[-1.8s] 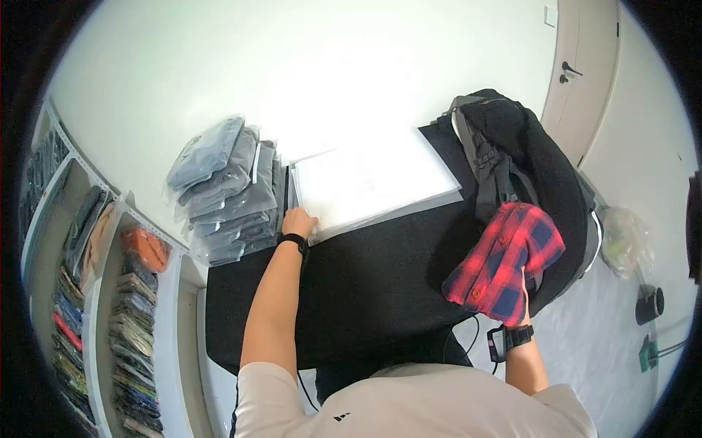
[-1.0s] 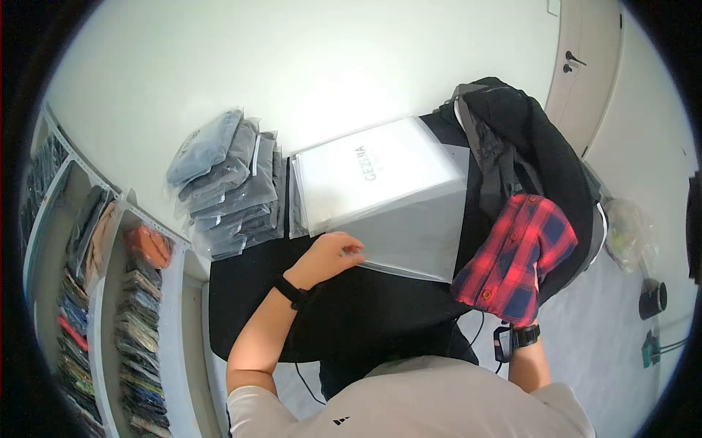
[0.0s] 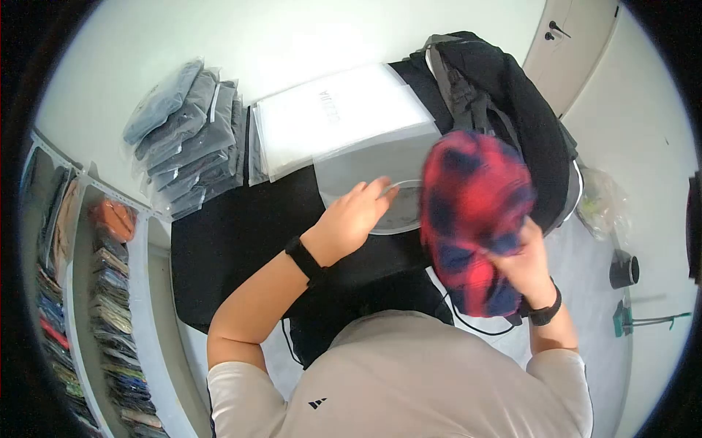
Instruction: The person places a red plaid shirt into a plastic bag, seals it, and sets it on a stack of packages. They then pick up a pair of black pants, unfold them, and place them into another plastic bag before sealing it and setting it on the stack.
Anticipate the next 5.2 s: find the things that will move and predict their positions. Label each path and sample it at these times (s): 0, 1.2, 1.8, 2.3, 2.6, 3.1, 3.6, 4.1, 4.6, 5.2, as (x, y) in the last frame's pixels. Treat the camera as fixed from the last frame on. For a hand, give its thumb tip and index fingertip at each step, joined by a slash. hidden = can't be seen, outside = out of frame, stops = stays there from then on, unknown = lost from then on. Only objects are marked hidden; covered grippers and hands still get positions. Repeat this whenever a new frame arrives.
red plaid shirt: (476, 217) (445, 189) (443, 163) (442, 168) (438, 168) (446, 162) (436, 165) (395, 179) (394, 171) (383, 164)
clear plastic zip bag: (375, 175) (414, 77) (440, 117) (444, 128) (437, 137) (448, 148) (438, 162) (405, 198) (401, 200) (396, 205)
left hand: (370, 213)/(393, 189) (425, 178)/(463, 140) (382, 234)/(400, 199) (371, 230)/(371, 189) (381, 246)/(374, 204) (386, 251)/(381, 218) (385, 251)/(369, 257) (384, 283)/(367, 270) (362, 294)/(369, 284) (371, 291)/(375, 283)
right hand: (480, 249)/(487, 225) (440, 195)/(444, 156) (447, 163)/(444, 157) (465, 174)/(458, 160) (459, 165)/(444, 154) (462, 168)/(457, 157) (429, 170)/(439, 163) (367, 186)/(399, 149) (373, 227)/(348, 194) (388, 182)/(411, 151)

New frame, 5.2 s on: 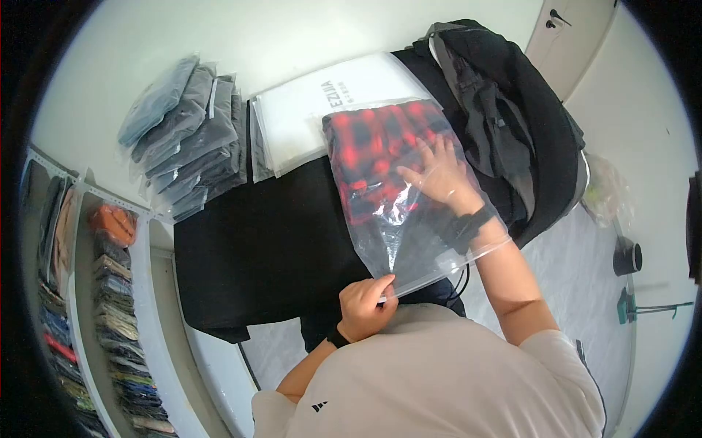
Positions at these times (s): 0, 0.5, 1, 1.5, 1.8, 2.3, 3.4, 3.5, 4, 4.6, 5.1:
red plaid shirt: (393, 155) (388, 153) (386, 159) (388, 162) (393, 168) (394, 168) (392, 165) (394, 164) (398, 167) (400, 182) (398, 174)
clear plastic zip bag: (409, 197) (402, 194) (397, 200) (397, 205) (399, 212) (399, 210) (396, 206) (399, 207) (402, 207) (405, 217) (405, 217)
left hand: (389, 288)/(393, 280) (384, 294)/(393, 291) (359, 299)/(362, 289) (338, 273)/(336, 283) (319, 267)/(315, 271) (348, 187)/(335, 192) (337, 190)/(329, 180) (329, 192)/(321, 184) (331, 297)/(330, 307) (338, 294)/(343, 307) (306, 261)/(325, 234)
right hand: (400, 174)/(422, 141) (401, 198)/(373, 178) (412, 275)/(390, 241) (466, 220)/(470, 233) (486, 211)/(490, 213) (426, 144)/(432, 151) (433, 135)/(436, 136) (439, 139)/(447, 139) (476, 250)/(472, 245) (367, 316)/(357, 305) (500, 231)/(504, 206)

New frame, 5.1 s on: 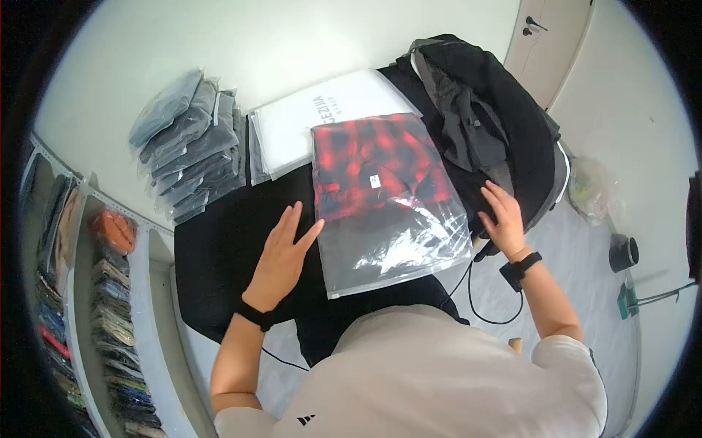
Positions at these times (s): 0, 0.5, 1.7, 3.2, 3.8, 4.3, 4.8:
red plaid shirt: (378, 164) (381, 156) (376, 163) (364, 176) (365, 164) (366, 168) (365, 161)
clear plastic zip bag: (387, 203) (389, 192) (382, 172) (370, 182) (370, 178) (369, 175) (368, 169)
left hand: (299, 246)/(315, 218) (329, 243)/(347, 219) (311, 208)/(322, 222) (299, 184)/(295, 179) (300, 179)/(304, 184) (292, 180)/(294, 187) (305, 203)/(305, 184)
right hand: (481, 217)/(480, 190) (462, 219)/(461, 184) (403, 205)/(402, 177) (383, 195)/(373, 170) (310, 180)/(313, 177) (424, 147)/(426, 146) (430, 207)/(417, 185)

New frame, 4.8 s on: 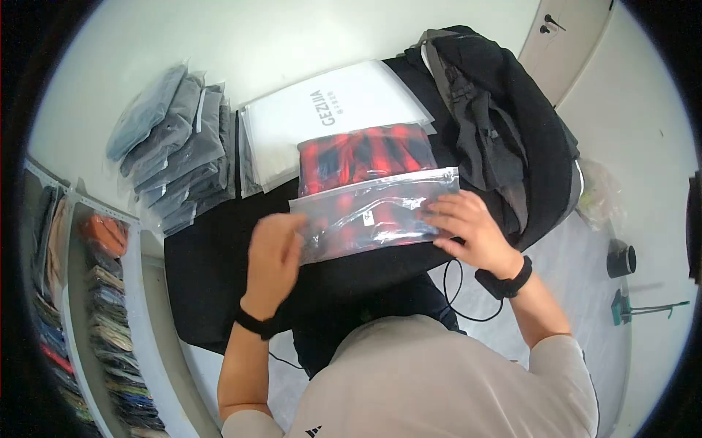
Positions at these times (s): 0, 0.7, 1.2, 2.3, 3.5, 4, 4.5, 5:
red plaid shirt: (371, 186) (378, 205) (348, 185) (359, 223) (363, 226) (357, 219) (361, 226) (363, 230)
clear plastic zip bag: (374, 195) (384, 205) (347, 182) (359, 223) (363, 226) (357, 219) (361, 226) (363, 230)
left hand: (301, 239)/(301, 218) (305, 245)/(311, 229) (244, 208)/(241, 171) (296, 222)/(298, 227) (342, 260)/(347, 206) unknown
right hand: (441, 243)/(429, 220) (468, 233)/(471, 210) (435, 189)/(430, 165) (399, 242)/(381, 198) (395, 233)/(371, 204) (393, 234)/(372, 211) (397, 196)/(379, 170) (409, 188)/(416, 185)

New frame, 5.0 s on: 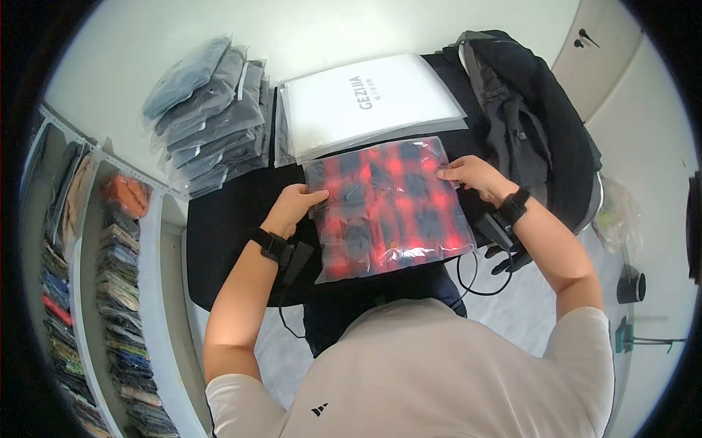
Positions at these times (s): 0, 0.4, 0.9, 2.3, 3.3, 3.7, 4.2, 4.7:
red plaid shirt: (389, 210) (387, 212) (349, 176) (183, 66) stops
clear plastic zip bag: (389, 210) (387, 212) (349, 176) (183, 66) stops
black pants: (560, 120) (560, 120) (560, 120) (560, 120) (551, 113) (604, 123) (547, 185) (526, 191)
left hand: (329, 192)/(322, 193) (314, 187)/(335, 190) (240, 158)/(262, 146) (222, 100)/(221, 129) (349, 170)/(344, 186) (350, 169)/(344, 185) (351, 171)/(345, 186) (393, 147)/(384, 159)
right hand: (438, 174)/(445, 174) (443, 173)/(444, 178) (458, 162)/(439, 174) (464, 185)/(457, 185) (567, 104)/(566, 108) (655, 121)/(646, 109) (537, 224)/(524, 220) (564, 196)/(593, 186)

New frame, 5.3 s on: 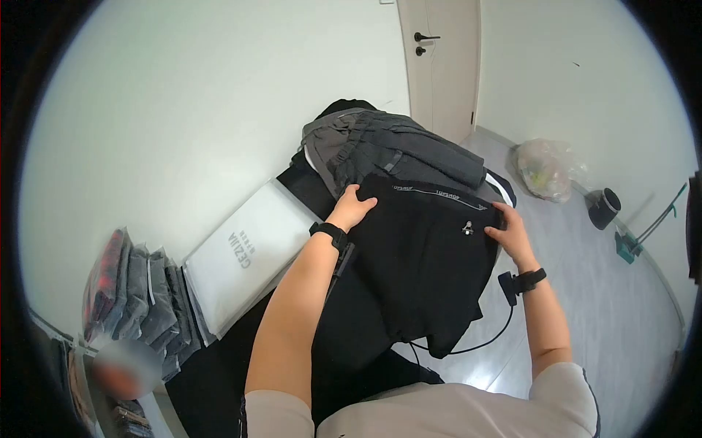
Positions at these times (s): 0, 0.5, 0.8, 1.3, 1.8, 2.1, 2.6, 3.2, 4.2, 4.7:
black pants: (426, 257) (428, 260) (458, 286) (531, 318) (544, 321) (543, 326) (546, 317) (537, 421) (518, 362) (536, 360)
left hand: (375, 200)/(355, 186) (378, 196)/(364, 178) (398, 240)/(414, 189) (466, 287)/(465, 265) (507, 252)/(502, 230) (500, 232)/(492, 220) (499, 229)/(495, 208) (418, 372)/(429, 359) (512, 410)/(528, 353) (516, 345)/(510, 310)
right hand: (487, 231)/(494, 204) (498, 228)/(512, 224) (572, 236)/(570, 233) (639, 268)/(642, 261) (651, 275)/(653, 272) (633, 307)/(644, 269) (649, 284)/(646, 271) (632, 382)/(631, 375) (574, 312)/(568, 302) (586, 290)/(580, 278)

